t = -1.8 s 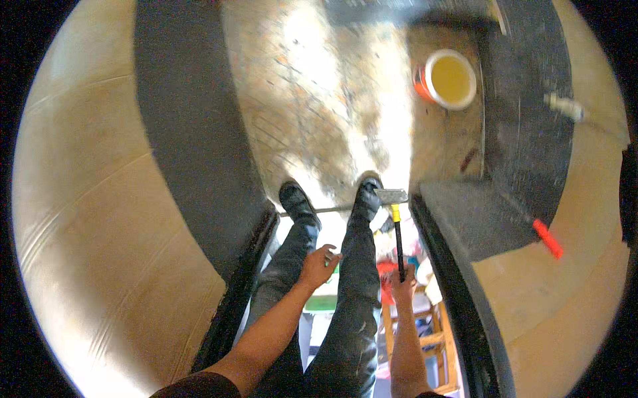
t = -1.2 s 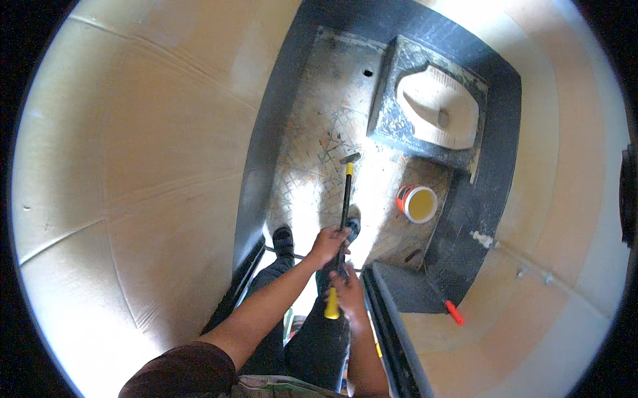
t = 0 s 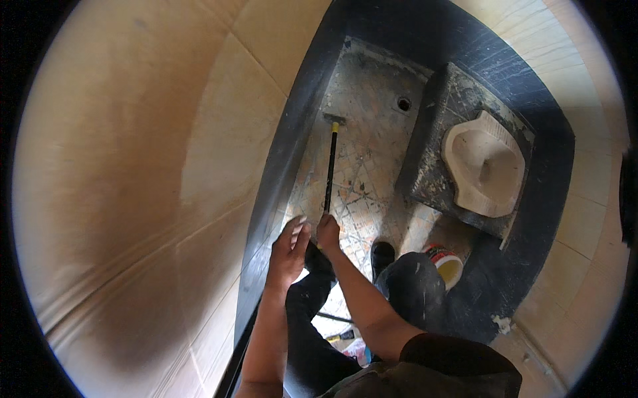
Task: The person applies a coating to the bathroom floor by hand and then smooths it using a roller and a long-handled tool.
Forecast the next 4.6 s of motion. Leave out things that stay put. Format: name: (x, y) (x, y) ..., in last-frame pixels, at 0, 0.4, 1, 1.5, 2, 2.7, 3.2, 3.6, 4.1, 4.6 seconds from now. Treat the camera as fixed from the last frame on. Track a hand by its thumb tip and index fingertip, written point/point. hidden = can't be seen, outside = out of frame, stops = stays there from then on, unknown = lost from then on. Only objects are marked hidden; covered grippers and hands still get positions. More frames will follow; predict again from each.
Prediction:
long black and yellow floor scraper: (330, 181) (323, 155) (318, 165) (326, 158) (325, 156) (310, 199) (315, 189) (312, 188) (316, 192) (314, 211)
left hand: (308, 230)/(304, 220) (299, 210)/(295, 190) (294, 199)/(287, 178) (297, 196)/(290, 178) (298, 192)/(292, 177) (295, 192)/(289, 177) (299, 191)/(290, 177) (297, 191)/(291, 178) (317, 208)/(301, 217) (311, 241)/(313, 255)
right hand: (323, 209)/(322, 217) (316, 184)/(314, 195) (309, 195)/(308, 204) (317, 184)/(319, 192) (316, 188)/(316, 195) (301, 231)/(301, 238) (305, 221)/(309, 228) (299, 219)/(304, 224) (309, 211)/(306, 218) (310, 197)/(324, 188)

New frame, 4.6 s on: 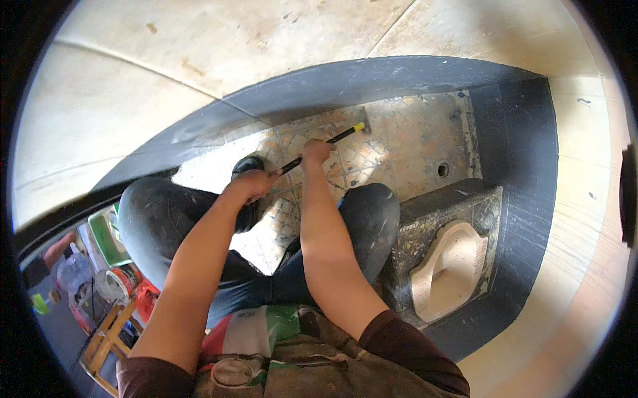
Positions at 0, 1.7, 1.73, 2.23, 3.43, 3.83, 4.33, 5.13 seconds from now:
long black and yellow floor scraper: (311, 152) (351, 137) (364, 139) (353, 141) (375, 129) (378, 133) (382, 132) (395, 129)
left hand: (287, 170)/(267, 185) (319, 152)/(297, 168) (324, 153)/(301, 168) (321, 162)/(302, 176) (347, 147)/(327, 162) (345, 149)/(325, 163) (350, 147)/(329, 159) (368, 144)/(347, 162)
right hand: (315, 140)/(333, 147) (347, 126)/(351, 130) (352, 127)/(356, 131) (354, 132)/(367, 129) (369, 130)/(375, 129) (374, 129)/(382, 130) (372, 129)/(380, 130) (390, 126)/(392, 127)

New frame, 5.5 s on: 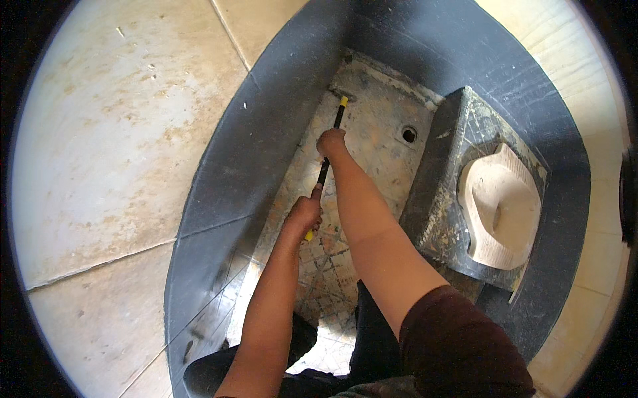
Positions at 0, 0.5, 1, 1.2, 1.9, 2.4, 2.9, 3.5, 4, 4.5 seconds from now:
long black and yellow floor scraper: (329, 154) (327, 170) (329, 169) (338, 132) (351, 167) (340, 158) (338, 152) (350, 158) (380, 178) (386, 158)
left hand: (319, 192)/(319, 218) (320, 200)/(323, 226) (322, 198)/(323, 225) (326, 164)/(326, 190) (341, 199)/(345, 224) (342, 186)/(344, 210) (341, 180)/(346, 203) (351, 195)/(358, 213) (111, 371)/(98, 324) (130, 391)/(94, 344)
right hand: (323, 152)/(328, 152) (321, 157)/(325, 155) (321, 155)/(326, 153) (331, 131)/(336, 128) (338, 154)/(343, 152) (335, 146)/(339, 143) (335, 141)/(339, 140) (344, 151)/(344, 138) (370, 160)/(376, 137) (375, 135)/(378, 131)

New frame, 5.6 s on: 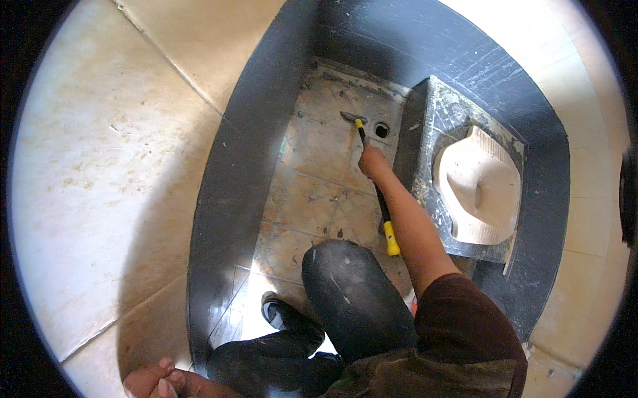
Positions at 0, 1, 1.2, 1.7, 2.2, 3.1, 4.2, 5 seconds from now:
long black and yellow floor scraper: (376, 176) (383, 139) (385, 155) (393, 170) (403, 164) (406, 167) (397, 226) (396, 225)
left hand: outside/(153, 388) outside/(162, 388) outside/(163, 394) outside/(160, 390) outside/(162, 389) outside/(166, 395) outside/(165, 376) outside
right hand: (365, 152)/(368, 135) (376, 129)/(379, 126) (373, 135)/(376, 133) (385, 145)/(391, 132) (395, 142)/(401, 134) (399, 146)/(406, 134) (393, 200)/(399, 178) (384, 201)/(384, 181)

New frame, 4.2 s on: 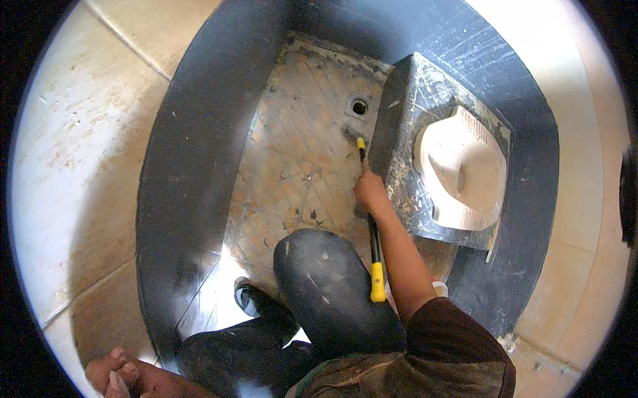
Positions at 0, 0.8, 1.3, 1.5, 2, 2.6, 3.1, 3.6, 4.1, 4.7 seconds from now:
long black and yellow floor scraper: (370, 207) (369, 206) (375, 207) (373, 206) (367, 195) (369, 192) (380, 194) (385, 203) (391, 205) (387, 187)
right hand: (365, 180)/(372, 157) (355, 181)/(355, 160) (353, 174)/(357, 156) (357, 176)/(361, 155) (352, 171)/(357, 155) (349, 167)/(353, 152) (361, 165)/(363, 163) (364, 172)/(369, 172) (363, 181)/(366, 174) (368, 170)/(370, 166)

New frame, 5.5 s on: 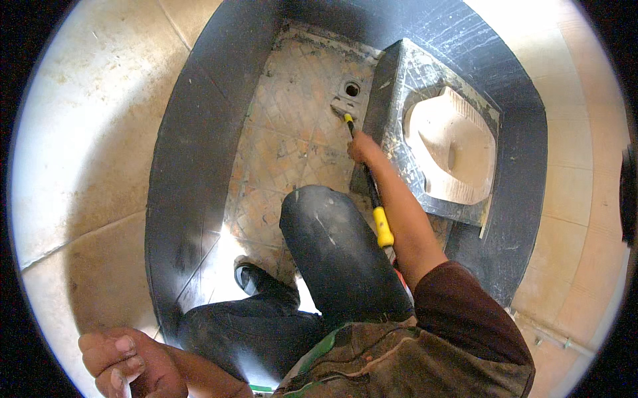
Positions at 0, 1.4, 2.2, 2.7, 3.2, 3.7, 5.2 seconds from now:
long black and yellow floor scraper: (366, 170) (373, 160) (361, 173) (363, 173) (364, 178) (359, 175) (386, 160)
left hand: outside/(111, 372) outside/(114, 353) outside/(111, 364) outside/(109, 366) outside/(110, 360) outside/(113, 363) outside/(109, 343)
right hand: (348, 143)/(354, 134) (363, 141)/(364, 137) (353, 144)/(355, 136) (355, 145)/(359, 130) (354, 146)/(356, 137) (353, 143)/(357, 133) (364, 139)/(367, 135)

